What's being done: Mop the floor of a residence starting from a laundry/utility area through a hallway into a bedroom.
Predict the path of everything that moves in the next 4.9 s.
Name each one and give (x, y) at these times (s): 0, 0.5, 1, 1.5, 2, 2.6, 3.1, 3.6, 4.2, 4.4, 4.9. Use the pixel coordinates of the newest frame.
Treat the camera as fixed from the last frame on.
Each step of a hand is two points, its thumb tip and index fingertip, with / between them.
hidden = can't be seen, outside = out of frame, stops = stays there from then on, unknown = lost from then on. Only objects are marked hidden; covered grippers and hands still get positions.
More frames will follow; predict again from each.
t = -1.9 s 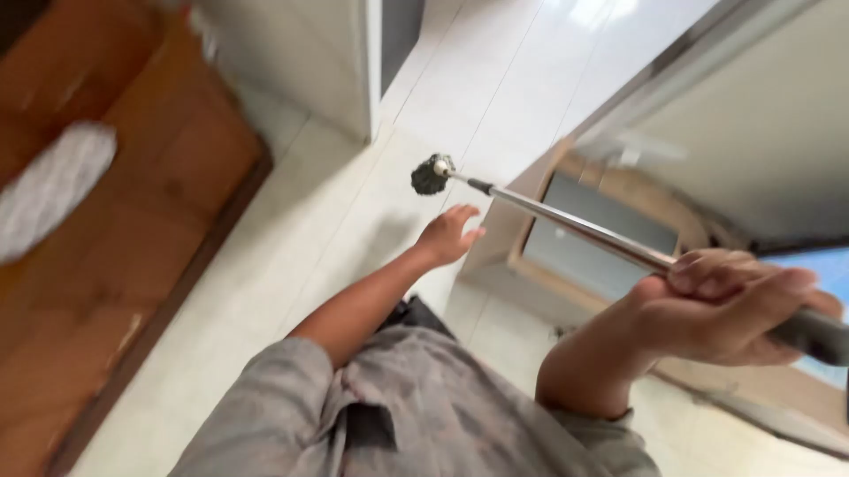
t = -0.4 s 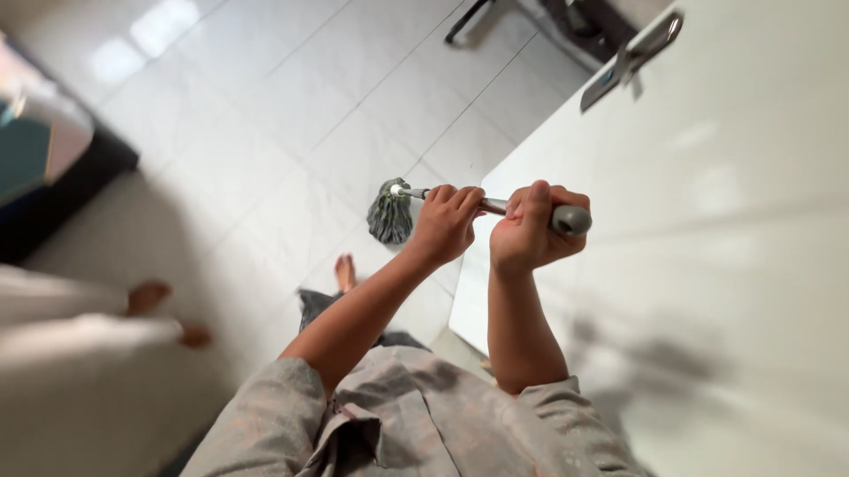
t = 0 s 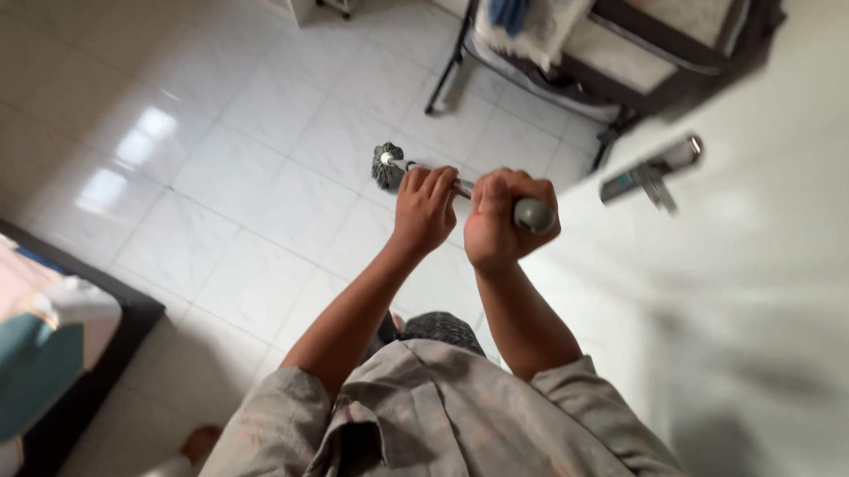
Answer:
gray string mop with metal handle: (403, 166) outside outside outside outside outside outside outside outside outside outside
left hand: (453, 189)/(453, 171) outside outside outside outside outside outside outside outside outside outside
right hand: (498, 180)/(502, 192) outside outside outside outside outside outside outside outside outside outside

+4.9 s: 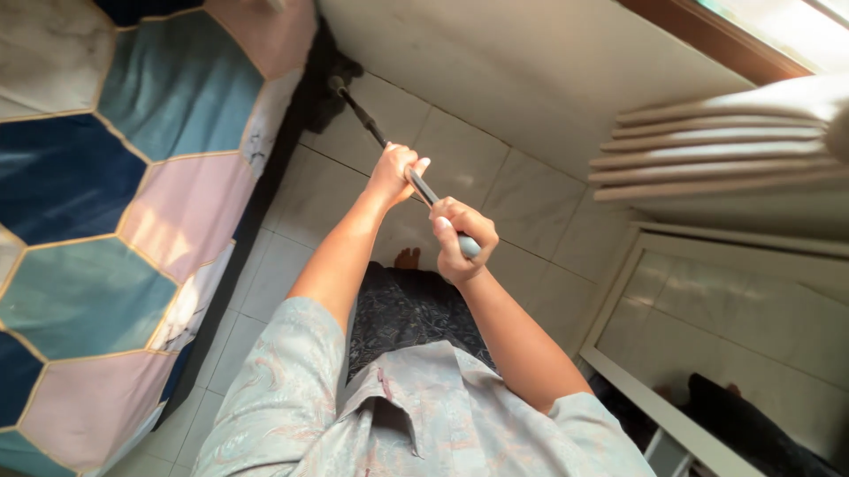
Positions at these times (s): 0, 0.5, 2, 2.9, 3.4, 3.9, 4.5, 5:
gray string mop with metal handle: (379, 138) (597, 284) (330, 244) (644, 441) (547, 421) (312, 340) (451, 420) outside
left hand: (427, 162)/(408, 174) (632, 316)/(608, 317) (381, 250)/(364, 260) (659, 464)/(631, 457) (589, 450)/(563, 438) (388, 334)/(371, 335) (493, 417)/(490, 416) outside
right hand: (442, 219)/(451, 236) (757, 439)/(751, 448) (380, 357)/(389, 368) outside outside outside outside outside

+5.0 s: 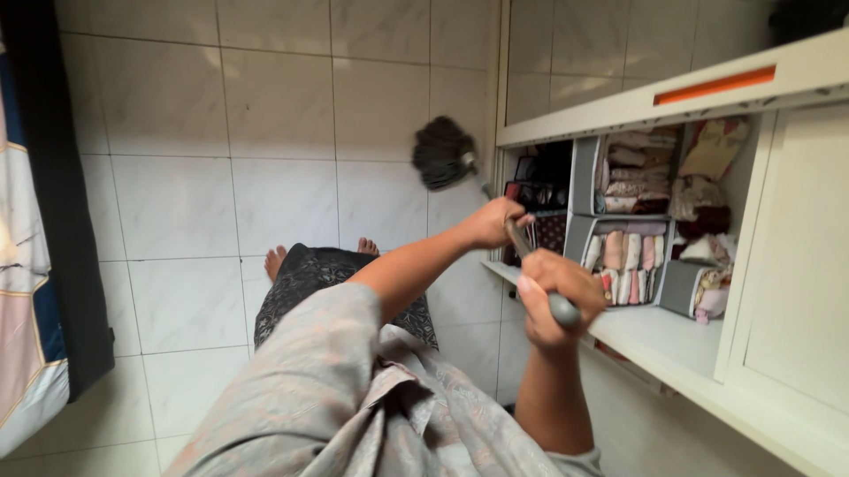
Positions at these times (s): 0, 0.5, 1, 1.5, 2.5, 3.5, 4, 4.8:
gray string mop with metal handle: (490, 193) (382, 209) (77, 246) (260, 272) (307, 343) (281, 374) (477, 391) outside
left hand: (534, 220)/(510, 227) (463, 234)/(444, 239) (208, 228)/(199, 236) (349, 267)/(349, 265) (402, 339)/(384, 341) (362, 345)/(348, 350) (513, 388)/(492, 385) (270, 437)/(258, 445)
right hand: (529, 278)/(542, 293) (473, 321)/(481, 328) (150, 315)/(169, 323) (383, 368)/(381, 371) outside outside outside outside

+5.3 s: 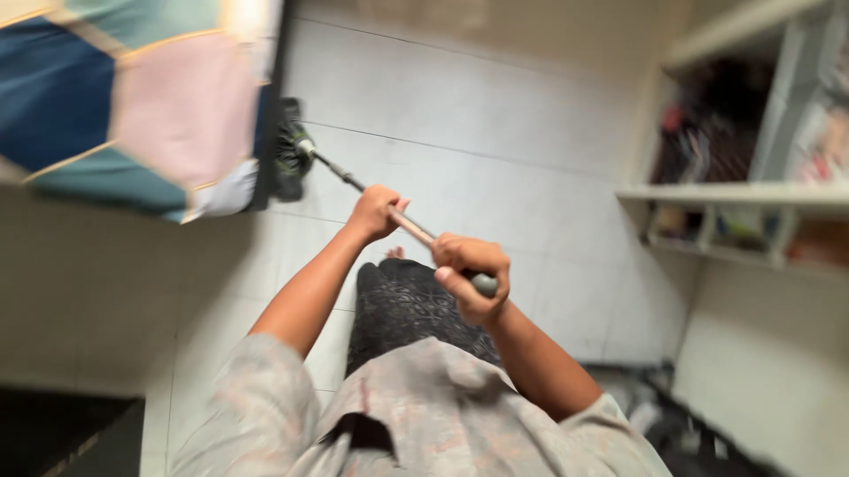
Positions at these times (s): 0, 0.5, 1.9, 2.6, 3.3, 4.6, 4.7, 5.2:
gray string mop with metal handle: (356, 184) (622, 269) (369, 284) (542, 342) (786, 399) (372, 339) (334, 328) (497, 379)
left hand: (409, 202)/(389, 211) (627, 295)/(599, 298) (427, 276)/(414, 284) (566, 348)/(545, 353) (738, 422)/(716, 404) (424, 327)/(408, 331) (389, 307)/(375, 317) (532, 374)/(517, 374)
right hand: (446, 270)/(463, 278) (731, 435)/(772, 456) (473, 393)/(495, 401) outside outside (484, 455)/(491, 459) (442, 426)/(452, 430) outside

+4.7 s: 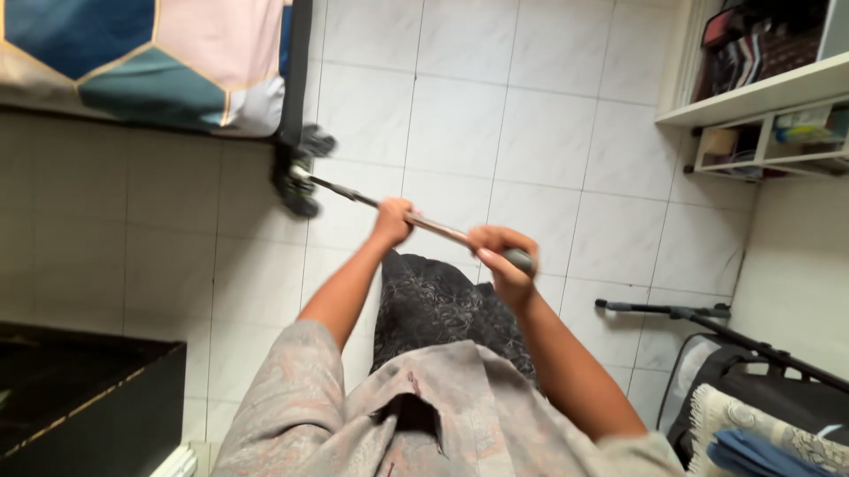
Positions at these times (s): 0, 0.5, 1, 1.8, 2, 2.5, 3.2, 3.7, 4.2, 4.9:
gray string mop with metal handle: (370, 203) (541, 233) (806, 319) (779, 349) (712, 349) (515, 289) outside outside outside (586, 434)
left hand: (421, 208)/(408, 219) (575, 257)/(559, 257) (777, 370)/(767, 361) (755, 390)/(732, 376) (706, 384)/(677, 369) (508, 290)/(505, 289) outside outside (529, 473)/(533, 460) (530, 414)/(537, 422)
right hand: (488, 258)/(499, 265) (723, 351)/(727, 355) outside outside outside (612, 413)/(593, 424) outside outside outside outside

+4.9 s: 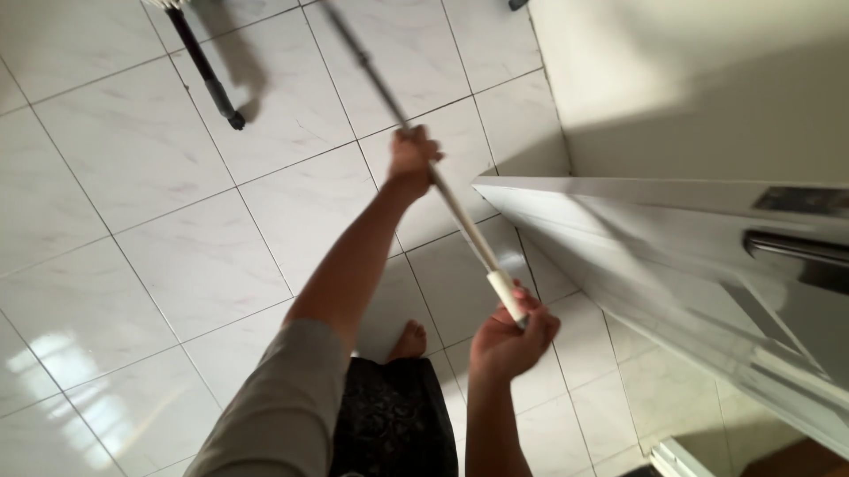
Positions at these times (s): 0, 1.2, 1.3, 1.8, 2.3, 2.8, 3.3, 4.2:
gray string mop with metal handle: (395, 113) (42, 201) outside (383, 71) (434, 114) outside outside (583, 178)
left hand: (429, 174)/(436, 157) (361, 220)/(316, 247) (338, 259)/(287, 284) (464, 163)/(446, 164) (534, 212)/(508, 218) (219, 365)/(224, 362) (15, 316)/(15, 351) (654, 194)/(610, 221)

